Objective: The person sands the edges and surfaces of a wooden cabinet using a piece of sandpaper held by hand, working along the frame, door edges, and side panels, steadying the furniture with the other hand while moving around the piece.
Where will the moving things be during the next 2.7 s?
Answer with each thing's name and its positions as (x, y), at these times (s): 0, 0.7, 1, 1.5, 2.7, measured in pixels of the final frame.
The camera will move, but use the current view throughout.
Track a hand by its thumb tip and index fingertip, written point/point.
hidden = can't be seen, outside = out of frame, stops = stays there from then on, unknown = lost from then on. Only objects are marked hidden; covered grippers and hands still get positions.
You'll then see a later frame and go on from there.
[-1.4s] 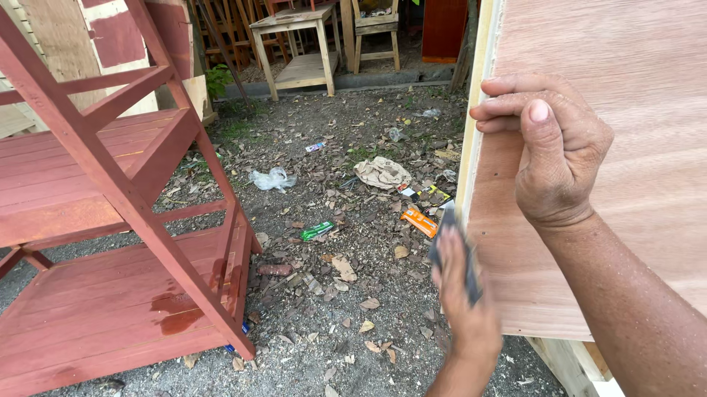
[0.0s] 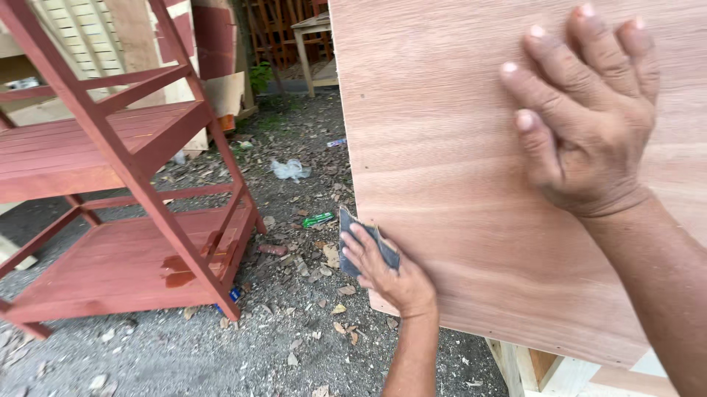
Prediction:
dark gray folded sandpaper: (362, 245) (385, 264) (359, 263) (400, 300) (356, 305)
left hand: (390, 244)/(362, 221) (402, 262)/(366, 236) (383, 256)/(351, 238) (402, 281)/(369, 271) (363, 297)/(367, 290)
right hand: (531, 93)/(520, 61) (476, 124)/(466, 114) (472, 125)/(465, 116) (489, 113)/(478, 105) (536, 117)/(513, 111)

